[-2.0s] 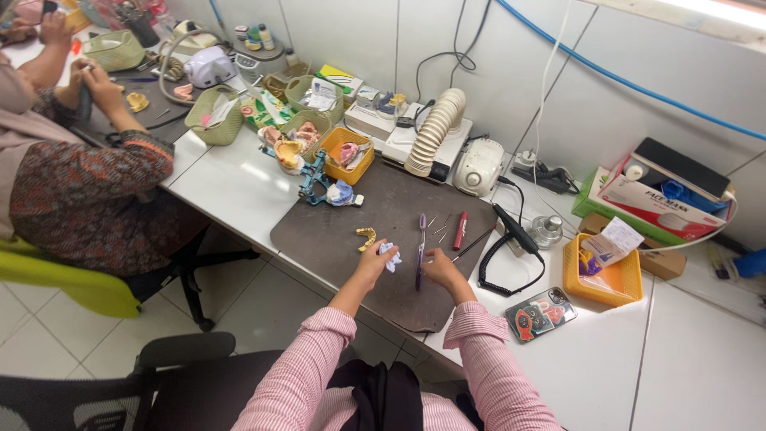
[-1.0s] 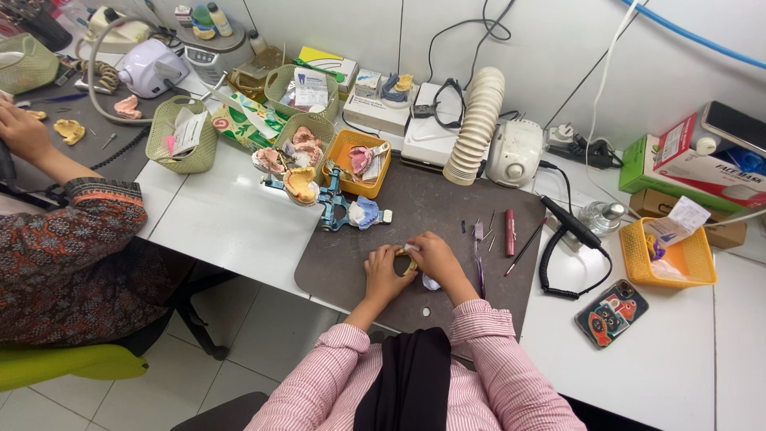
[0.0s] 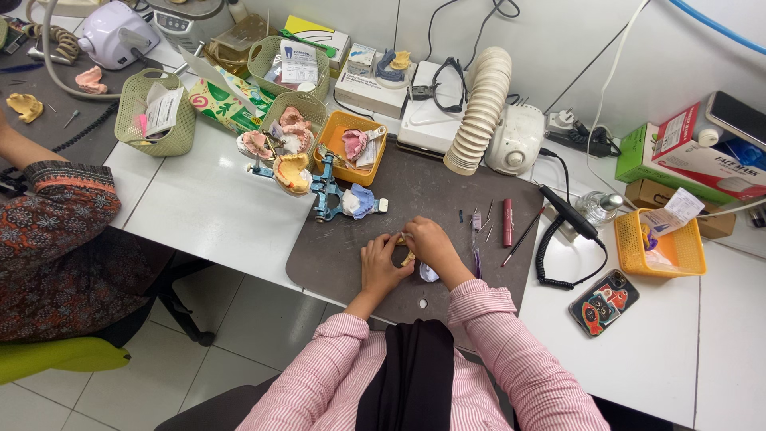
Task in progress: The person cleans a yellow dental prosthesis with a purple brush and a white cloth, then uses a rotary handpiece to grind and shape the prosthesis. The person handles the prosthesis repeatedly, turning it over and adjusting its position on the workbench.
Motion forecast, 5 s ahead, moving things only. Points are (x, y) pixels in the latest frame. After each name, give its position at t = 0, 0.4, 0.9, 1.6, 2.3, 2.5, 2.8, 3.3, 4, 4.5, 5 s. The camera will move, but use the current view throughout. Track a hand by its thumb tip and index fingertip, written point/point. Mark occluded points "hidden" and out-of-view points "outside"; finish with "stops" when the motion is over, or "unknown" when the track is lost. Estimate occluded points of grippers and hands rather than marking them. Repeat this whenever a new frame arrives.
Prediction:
crumpled white cloth: (405, 237) (410, 235) (417, 235) (427, 236) (434, 265) stops
yellow horseshoe dental model: (407, 251) (409, 252) (408, 252) (409, 254) (428, 260) stops
left hand: (415, 265)/(400, 234) (414, 264)/(399, 233) (414, 265)/(399, 233) (414, 267)/(408, 241) (410, 288)/(408, 252) (419, 276)/(416, 236) (408, 281)/(408, 242) (343, 311)/(334, 287) (339, 292)/(336, 278) (396, 265)/(389, 229) (428, 236)/(434, 219)
right hand: (408, 239)/(407, 233) (410, 239)/(410, 232) (406, 238)/(406, 233) (430, 238)/(431, 234) (492, 348)/(496, 360) (516, 364)/(517, 375) (526, 373)/(525, 382) (521, 361)/(522, 369) (530, 334)/(530, 340) (515, 330)/(517, 334) (532, 317)/(534, 321)

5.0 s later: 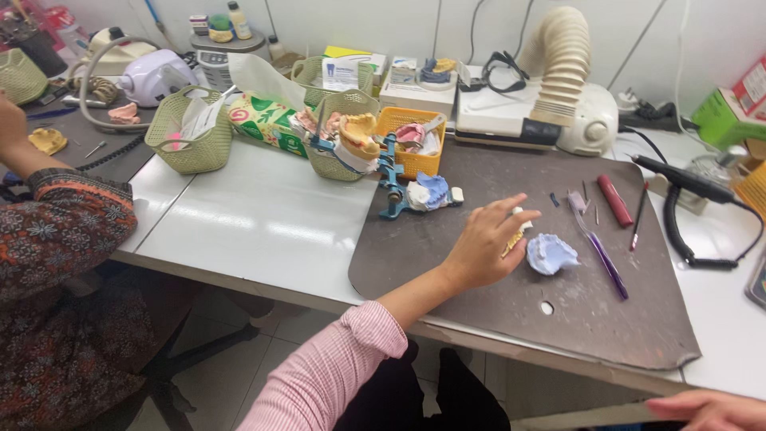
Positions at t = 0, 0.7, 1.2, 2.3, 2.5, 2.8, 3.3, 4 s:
yellow horseshoe dental model: (515, 241) (499, 322) (504, 313) (459, 336) (448, 329) (445, 317) (444, 319) (444, 333)
light blue dental cast: (552, 254) (552, 254) (565, 310) (482, 299) (466, 294) stops
left hand: (522, 243)/(534, 213) (486, 371)/(501, 365) (446, 359)/(438, 360) (441, 329)/(435, 323) (433, 320)/(431, 312) (432, 309)/(436, 294) (434, 313)/(437, 299) (442, 322)/(438, 315)
right hand: (661, 368)/(659, 375) (555, 321)/(544, 318) (547, 318)/(542, 297) (497, 292)/(499, 273) (475, 285)/(482, 273) (457, 297)/(458, 277) (449, 316)/(450, 301) (650, 263)/(653, 262)

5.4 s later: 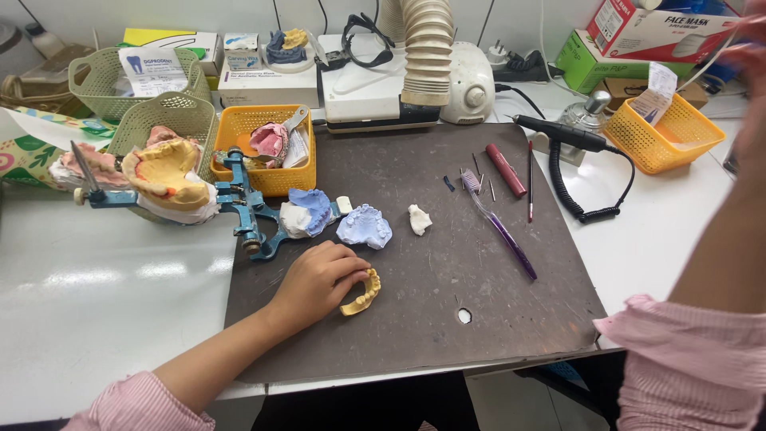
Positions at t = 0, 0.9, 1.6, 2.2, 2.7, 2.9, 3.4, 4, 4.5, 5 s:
crumpled white cloth: (419, 219) (424, 214) (421, 231) (410, 254) (397, 246) (395, 251) (397, 243) (403, 246) (430, 211) (430, 211)
yellow horseshoe dental model: (367, 290) (378, 279) (381, 276) (370, 275) stops
tiny dental crown piece: hidden hidden hidden hidden (367, 246) (367, 249) (371, 252) (376, 254) (374, 260) (369, 249)
left hand: (368, 278)/(367, 269) (370, 273)/(363, 266) (372, 272)/(367, 262) (371, 262)/(367, 250) (363, 251)/(361, 243) (365, 257)/(361, 246) (366, 258)/(364, 249) (370, 261)/(373, 250) (364, 258)/(368, 254) (363, 246)/(370, 244)

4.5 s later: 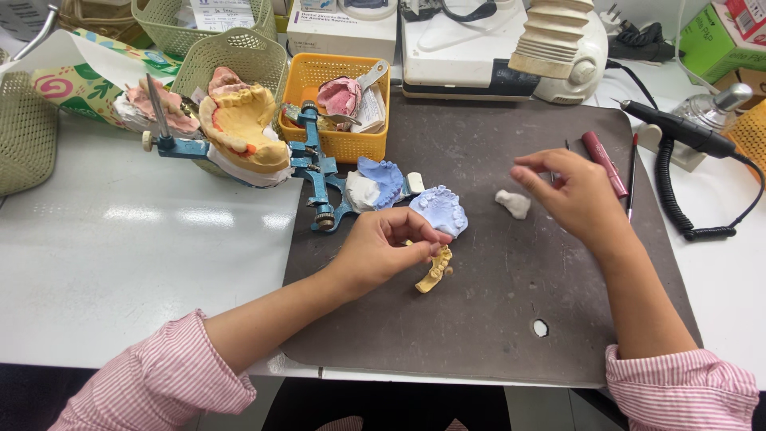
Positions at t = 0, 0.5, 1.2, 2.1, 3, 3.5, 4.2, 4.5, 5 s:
purple toothbrush: (593, 221) (593, 221) (593, 221) (592, 232) (522, 216) (516, 222) (522, 227) (516, 227) (533, 219)
tiny dental crown piece: (442, 244) (436, 232) (466, 230) (416, 213) (433, 237) (425, 235) (430, 234) (426, 244) (432, 246)
left hand: (431, 241)/(436, 237) (431, 227)/(436, 226) (456, 270)/(460, 228) (405, 214)/(423, 207) (422, 239)/(435, 227) (420, 236)/(433, 223) (415, 243)/(430, 229) (425, 249)/(429, 238) (427, 252)/(425, 242)
right hand: (518, 174)/(523, 162) (489, 264)/(494, 241) (473, 236)/(467, 224) (560, 200)/(570, 187) (496, 238)/(479, 221) (486, 248)/(473, 230) (491, 248)/(481, 235) stops

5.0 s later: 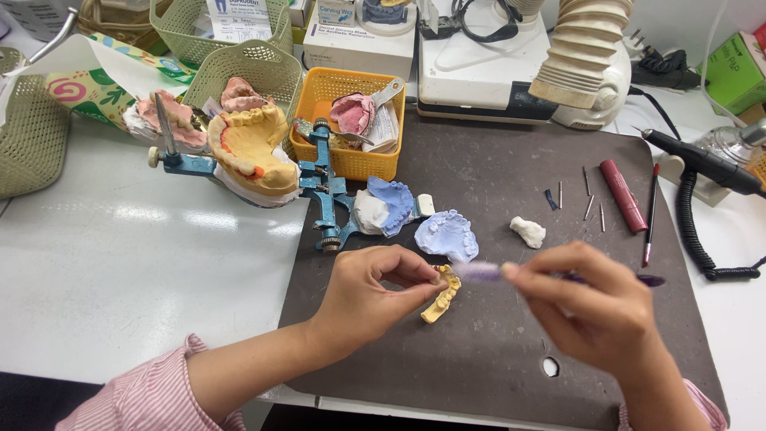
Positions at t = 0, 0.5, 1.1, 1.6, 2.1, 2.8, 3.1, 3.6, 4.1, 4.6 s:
purple toothbrush: (559, 277) (556, 263) (552, 263) (550, 267) (534, 281) stops
tiny dental crown piece: (440, 280) (447, 286) (440, 279) (436, 272) (436, 264) (439, 270) (439, 269) (440, 272) stops
left hand: (435, 287)/(433, 275) (438, 293)/(435, 280) (433, 284)/(431, 272) (432, 281)/(430, 268) (424, 271)/(434, 253) (429, 274)/(439, 257) (431, 276)/(439, 260) (430, 278)/(439, 261) stops

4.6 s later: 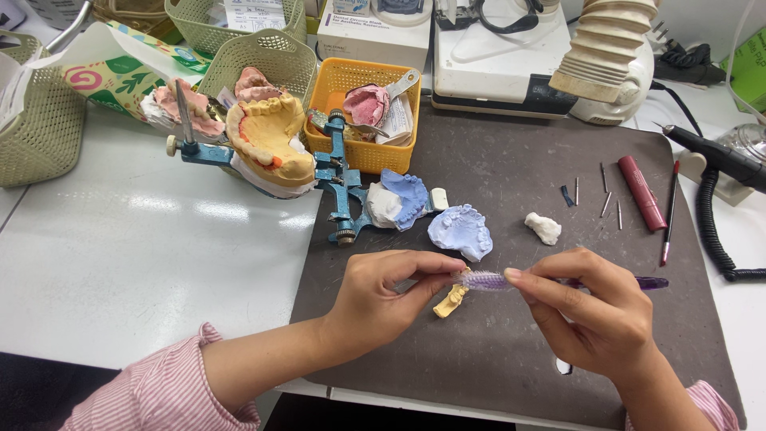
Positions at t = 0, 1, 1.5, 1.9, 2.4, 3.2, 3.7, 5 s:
purple toothbrush: (564, 283) (575, 268) (600, 215) (619, 227) stops
crumpled white cloth: (542, 227) (542, 227) (542, 227) (546, 231) (491, 284) (488, 275) (475, 293) (496, 294)
left hand: (449, 279)/(458, 264) (448, 282)/(452, 270) (452, 290)/(449, 278) (455, 292)/(446, 282) (454, 283)/(438, 277) (457, 284)/(443, 235) (450, 281)/(452, 239) (452, 289)/(451, 264)
right hand: (523, 287)/(513, 274) (520, 267)/(511, 252) (579, 206)/(580, 175) (535, 233)/(535, 213) (486, 294)/(482, 268) (477, 281)/(475, 262) (455, 291)/(456, 276) (463, 291)/(474, 279)

